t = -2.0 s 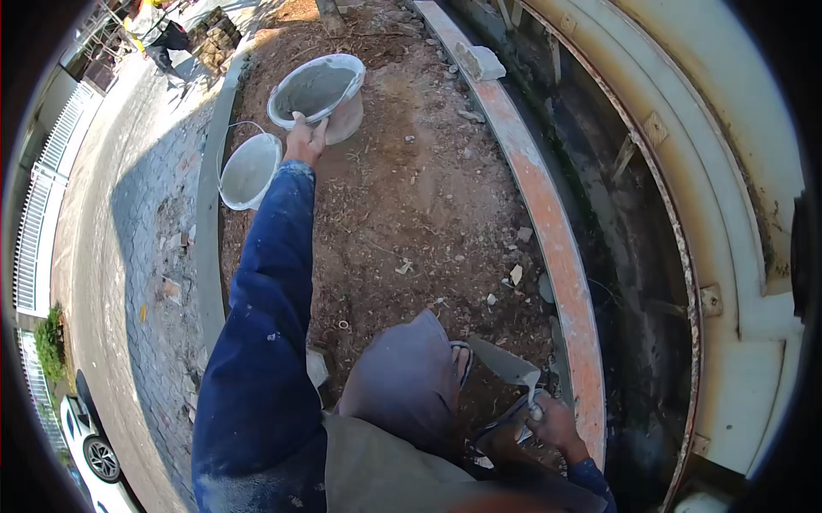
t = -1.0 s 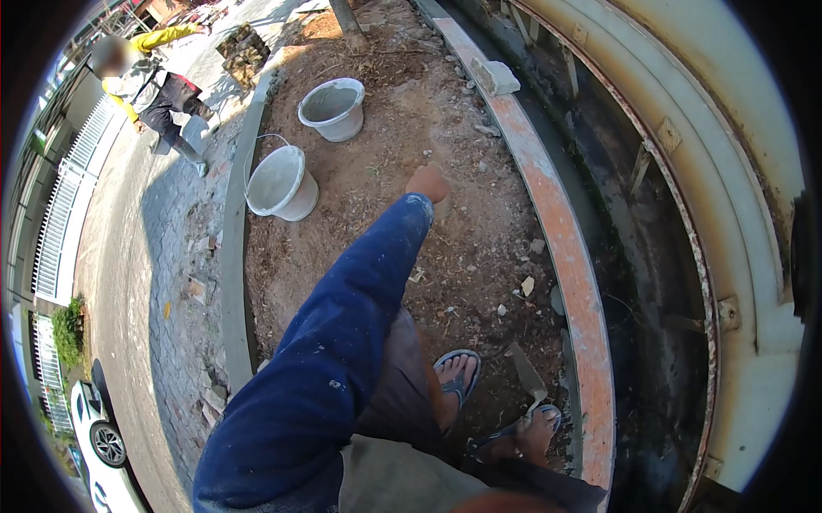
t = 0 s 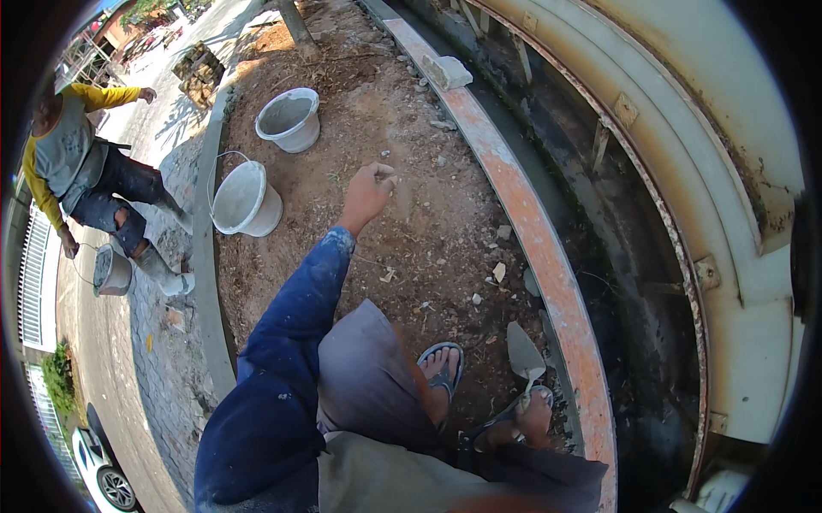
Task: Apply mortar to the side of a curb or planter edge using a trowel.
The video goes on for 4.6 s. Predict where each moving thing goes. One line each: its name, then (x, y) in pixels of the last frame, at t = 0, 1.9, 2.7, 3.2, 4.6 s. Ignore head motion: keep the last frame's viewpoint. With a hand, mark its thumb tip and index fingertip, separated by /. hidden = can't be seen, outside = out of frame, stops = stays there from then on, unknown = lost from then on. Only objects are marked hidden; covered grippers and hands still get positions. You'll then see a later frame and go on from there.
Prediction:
steel trowel with wooden handle: (528, 359) (521, 355) (520, 368) (460, 261) (436, 321)
white bucket filled with mortar: (112, 271) (112, 271) (326, 287) (328, 290) (388, 283)
left hand: (393, 179)/(387, 171) (191, 273)/(203, 272) (264, 290)/(267, 299) (268, 283)/(285, 291) (334, 252)/(337, 274)
right hand: (518, 407)/(532, 395) (511, 400)/(524, 391) (527, 411)/(538, 399) (461, 320)/(466, 309) (461, 341)/(462, 333)

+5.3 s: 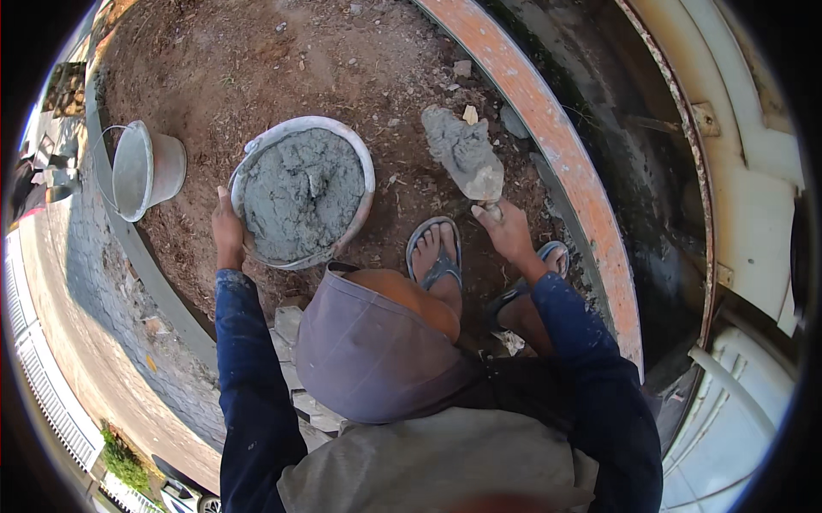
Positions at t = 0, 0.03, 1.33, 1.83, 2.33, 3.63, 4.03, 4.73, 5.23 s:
steel trowel with wooden handle: (477, 171) (487, 164) (554, 186) (540, 184) (543, 186) (557, 209) (514, 160) (538, 172) (539, 186)
white bucket filled with mortar: (303, 194) (304, 193) (298, 192) (300, 192) (302, 191) (301, 193) (291, 192) (278, 191) (284, 188)
right hand: (477, 210)/(485, 209) (487, 204)/(493, 209) (547, 208)/(549, 225) (534, 215)/(540, 223) (535, 219)/(541, 225) (551, 234)/(555, 242) (522, 209)/(533, 211) (523, 202)/(520, 215) (530, 217)/(535, 224)

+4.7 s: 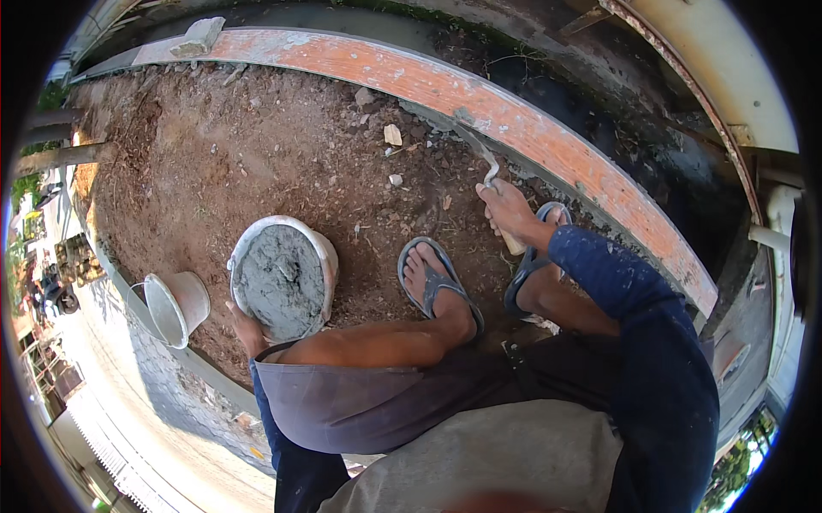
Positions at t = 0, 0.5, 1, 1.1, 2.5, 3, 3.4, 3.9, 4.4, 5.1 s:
steel trowel with wooden handle: (479, 149) (489, 161) (542, 188) (510, 177) (372, 171) (415, 114) (433, 139) (330, 236) (347, 267) (374, 103)
white bucket filled with mortar: (283, 280) (284, 276) (291, 277) (296, 270) (299, 276) (300, 276) (302, 272) (307, 263) (306, 265) (306, 272)
left hand: (227, 299)/(244, 299) (228, 296)/(244, 296) (228, 300)/(248, 298) (231, 296)/(250, 296) (236, 302)/(257, 302) (235, 303)/(257, 301) (237, 300)/(256, 299) (241, 285)/(264, 285) (238, 292)/(267, 297) (239, 300)/(259, 298)
right hand: (479, 186)/(487, 198) (495, 196)/(508, 199) (551, 222)/(559, 219) (542, 223)/(550, 211) (403, 213)/(411, 197) (425, 146)/(435, 157) (445, 183)/(460, 181) (376, 213)/(371, 201) (383, 268)/(380, 252) (393, 143)/(402, 149)

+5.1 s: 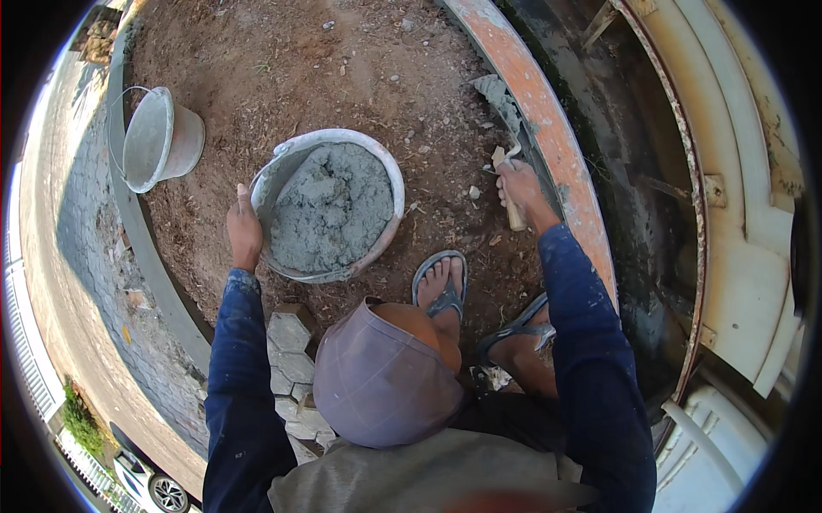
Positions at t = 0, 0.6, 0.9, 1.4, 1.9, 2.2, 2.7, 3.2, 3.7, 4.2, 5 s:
steel trowel with wooden handle: (507, 122) (525, 148) (497, 114) (536, 179) (516, 156) (527, 171) (540, 201) (532, 177) (480, 198) (407, 198) (447, 130)
white bucket filled with mortar: (327, 206) (324, 207) (321, 206) (317, 208) (318, 203) (318, 204) (317, 205) (322, 204) (328, 200) (373, 207) (327, 207)
left hand: (242, 186)/(257, 197) (239, 188)/(255, 203) (238, 186)/(253, 198) (235, 188)/(252, 200) (237, 184)/(254, 197) (237, 185)/(254, 197) (237, 187)/(252, 199) (241, 185)/(254, 195) (244, 182)/(256, 194) (294, 178)/(314, 197) (240, 191)/(255, 207)
right hand: (495, 163)/(495, 172) (509, 183)/(508, 194) (480, 145)/(481, 155) (518, 205)/(514, 219) (495, 191)/(497, 202) (499, 199)/(495, 212) (514, 228)/(508, 240) (509, 199)/(507, 210) (462, 246)/(465, 246) (465, 216)/(462, 209) (467, 190)/(475, 179)

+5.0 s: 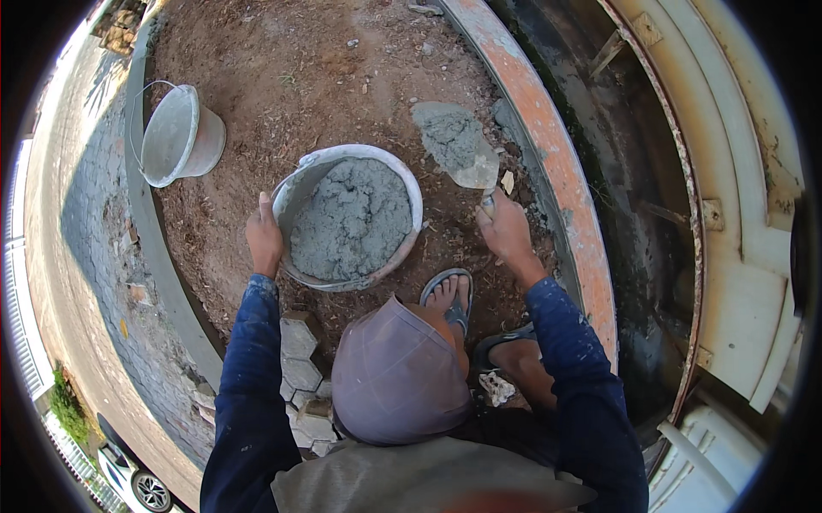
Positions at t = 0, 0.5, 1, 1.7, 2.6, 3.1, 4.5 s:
steel trowel with wooden handle: (466, 154) (499, 101) (515, 134) (509, 128) (512, 137) (495, 129) (569, 269)
white bucket filled with mortar: (347, 218) (346, 223) (348, 221) (343, 222) (341, 221) (340, 221) (327, 210)
right hand: (481, 211)/(490, 202) (484, 130)/(488, 138) (489, 165)/(492, 173) (485, 158)/(490, 165) (488, 162)/(492, 170) (485, 175)/(497, 178) (553, 287)/(554, 299)

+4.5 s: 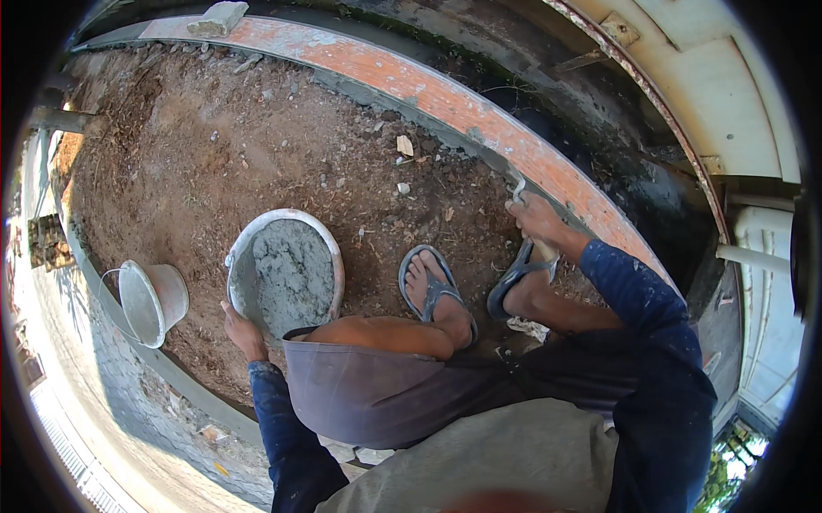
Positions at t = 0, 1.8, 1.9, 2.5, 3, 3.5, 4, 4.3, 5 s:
steel trowel with wooden handle: (511, 177) (491, 139) (486, 142) (492, 212) (485, 208) (286, 168) (257, 193) stops
white bucket filled with mortar: (285, 276) (311, 234) (310, 231) (197, 187) (143, 158) (138, 170) (171, 164) (192, 166) (195, 168)
grey stone chunk: (248, 63) (248, 63) (248, 63) (248, 63) (248, 63) (248, 63) (248, 63) (231, 65) (121, 138)
left hand: (227, 299)/(238, 299) (222, 220)/(246, 225) (222, 220)/(244, 226) (134, 189)/(123, 213) (112, 165)/(106, 180) (119, 186)/(119, 200) (133, 209)/(142, 210) (146, 215)/(165, 217) (148, 218)/(169, 216)
right hand: (508, 203)/(520, 213) (499, 166)/(499, 165) (494, 174)/(495, 169) (516, 252)/(521, 231) (520, 265)/(533, 238) (329, 218)/(342, 199) (272, 114)/(277, 110) (240, 65)/(240, 62) (188, 74)/(202, 73)

